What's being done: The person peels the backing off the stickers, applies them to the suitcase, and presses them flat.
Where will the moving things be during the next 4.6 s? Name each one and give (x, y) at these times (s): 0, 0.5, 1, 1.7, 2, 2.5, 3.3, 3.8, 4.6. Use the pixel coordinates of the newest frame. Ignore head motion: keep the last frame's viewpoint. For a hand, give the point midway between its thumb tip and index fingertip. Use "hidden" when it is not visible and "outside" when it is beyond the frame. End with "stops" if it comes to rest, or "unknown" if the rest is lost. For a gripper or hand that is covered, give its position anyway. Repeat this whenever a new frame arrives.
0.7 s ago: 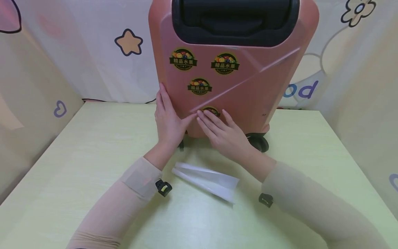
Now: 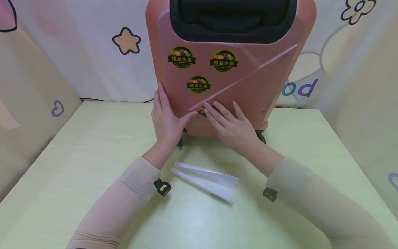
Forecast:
left hand: (182, 99) (182, 100) (194, 108) (214, 120) (212, 119) (205, 114) (219, 119) (211, 117) (209, 121)
right hand: (212, 119) (212, 119) (236, 59) (228, 49) stops

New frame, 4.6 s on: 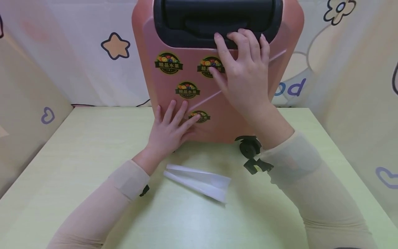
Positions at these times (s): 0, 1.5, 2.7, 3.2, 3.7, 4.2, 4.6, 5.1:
left hand: (200, 123) (195, 125) (202, 123) (199, 123) (210, 124) (209, 127) (205, 129) (198, 134)

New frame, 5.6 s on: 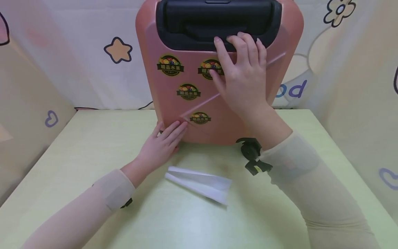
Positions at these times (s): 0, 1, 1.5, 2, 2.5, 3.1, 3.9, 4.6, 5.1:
white sticker backing sheet: (200, 185) (200, 185) (200, 185) (205, 186) (201, 187) (211, 171) (207, 188) (219, 185) (222, 190)
round fruit sticker: hidden hidden hidden hidden hidden (214, 174) (216, 155) (218, 153) (221, 164)
left hand: (186, 137) (186, 151) (193, 158) (207, 177) (209, 193) (210, 177) (219, 163) stops
right hand: (215, 58) (220, 88) (222, 132) (225, 175) (227, 185) (230, 165) (217, 163) (219, 160) (218, 163)

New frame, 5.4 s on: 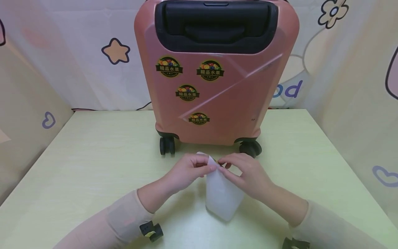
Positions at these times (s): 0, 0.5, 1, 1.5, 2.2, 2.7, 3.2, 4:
white sticker backing sheet: (222, 190) (211, 187) (200, 174) (193, 173) (199, 174) (195, 178) stops
round fruit sticker: (221, 164) (220, 155) (222, 154) (223, 165) (224, 165) (220, 158) (222, 153) (222, 154)
left hand: (218, 166) (215, 162) (207, 154) (202, 157) (206, 167) (226, 169) (226, 167) (214, 158)
right hand: (219, 164) (226, 164) (228, 164) (232, 164) (233, 164) (230, 161) (227, 161) (233, 152)

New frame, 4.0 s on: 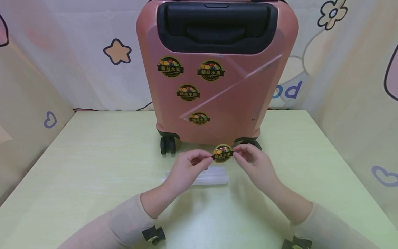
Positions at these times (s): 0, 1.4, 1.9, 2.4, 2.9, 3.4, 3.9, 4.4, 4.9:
round fruit sticker: (223, 154) (224, 147) (229, 136) (233, 129) (236, 116) (240, 103) (237, 102) stops
left hand: (215, 157) (213, 150) (217, 123) (218, 78) (223, 67) (227, 76) (226, 80) unknown
right hand: (233, 152) (235, 151) (240, 142) (243, 135) (247, 124) (251, 112) (248, 110) stops

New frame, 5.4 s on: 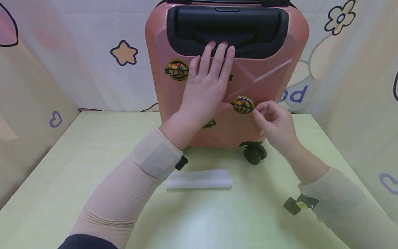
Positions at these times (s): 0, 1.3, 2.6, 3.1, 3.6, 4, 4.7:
right hand: (253, 113) (255, 112) (230, 129) (234, 128) (245, 127) (245, 126) (233, 123)

